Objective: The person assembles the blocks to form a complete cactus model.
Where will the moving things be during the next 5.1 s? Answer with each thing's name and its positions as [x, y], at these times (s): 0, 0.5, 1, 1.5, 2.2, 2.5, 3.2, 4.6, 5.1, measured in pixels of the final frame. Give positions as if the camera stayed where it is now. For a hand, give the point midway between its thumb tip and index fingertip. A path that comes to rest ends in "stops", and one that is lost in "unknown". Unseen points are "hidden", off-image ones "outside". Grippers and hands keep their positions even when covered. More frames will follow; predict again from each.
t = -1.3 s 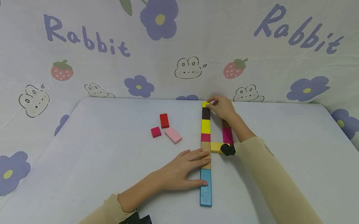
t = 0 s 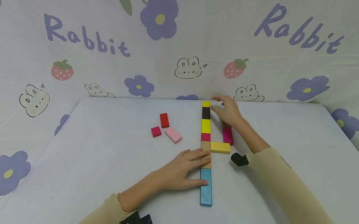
right hand: [212, 103] [216, 108] [218, 115] [222, 123] [221, 134] [220, 136] stops

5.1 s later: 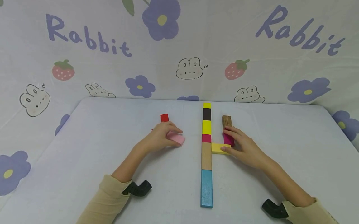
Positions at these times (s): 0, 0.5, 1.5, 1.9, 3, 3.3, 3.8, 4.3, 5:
light pink rectangular block: [176, 138] [177, 138] [179, 135] [182, 130] [190, 129] [190, 129] [190, 129] [192, 130] [194, 130]
left hand: [184, 137] [185, 138] [188, 134] [191, 130] [198, 128] [199, 128] [198, 128] [200, 128] [201, 128]

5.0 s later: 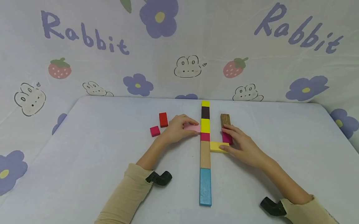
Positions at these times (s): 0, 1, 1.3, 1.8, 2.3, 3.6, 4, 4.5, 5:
left hand: [199, 127] [198, 124] [195, 120] [183, 114] [169, 109] [167, 118] stops

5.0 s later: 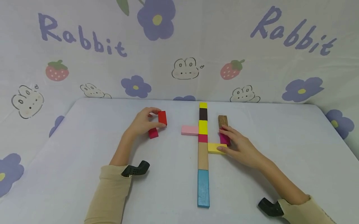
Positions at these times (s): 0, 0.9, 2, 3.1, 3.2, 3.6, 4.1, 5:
red rectangular block: [163, 118] [173, 112] [180, 116] [182, 119] stops
left hand: [166, 117] [177, 111] [183, 115] [184, 116] [184, 116] [184, 116] [184, 116] [179, 110]

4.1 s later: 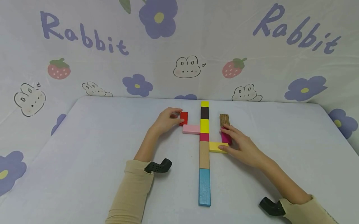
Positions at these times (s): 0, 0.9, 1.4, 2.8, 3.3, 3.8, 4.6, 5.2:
small magenta cube block: [155, 132] [155, 132] [155, 132] [154, 131] [155, 130] [156, 124] [165, 115] [171, 109]
left hand: [186, 115] [180, 109] [172, 107] [161, 128] [160, 128] [162, 123] [170, 115] [176, 109]

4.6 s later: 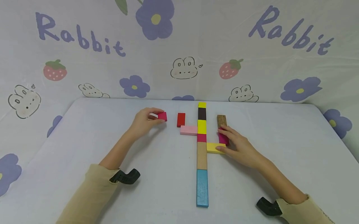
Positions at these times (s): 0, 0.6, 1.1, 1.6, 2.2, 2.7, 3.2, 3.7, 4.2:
small magenta cube block: [162, 116] [168, 110] [174, 107] [178, 106] [180, 107] [180, 108] stops
left hand: [168, 116] [174, 110] [179, 107] [183, 106] [184, 107] [184, 107] [182, 107] stops

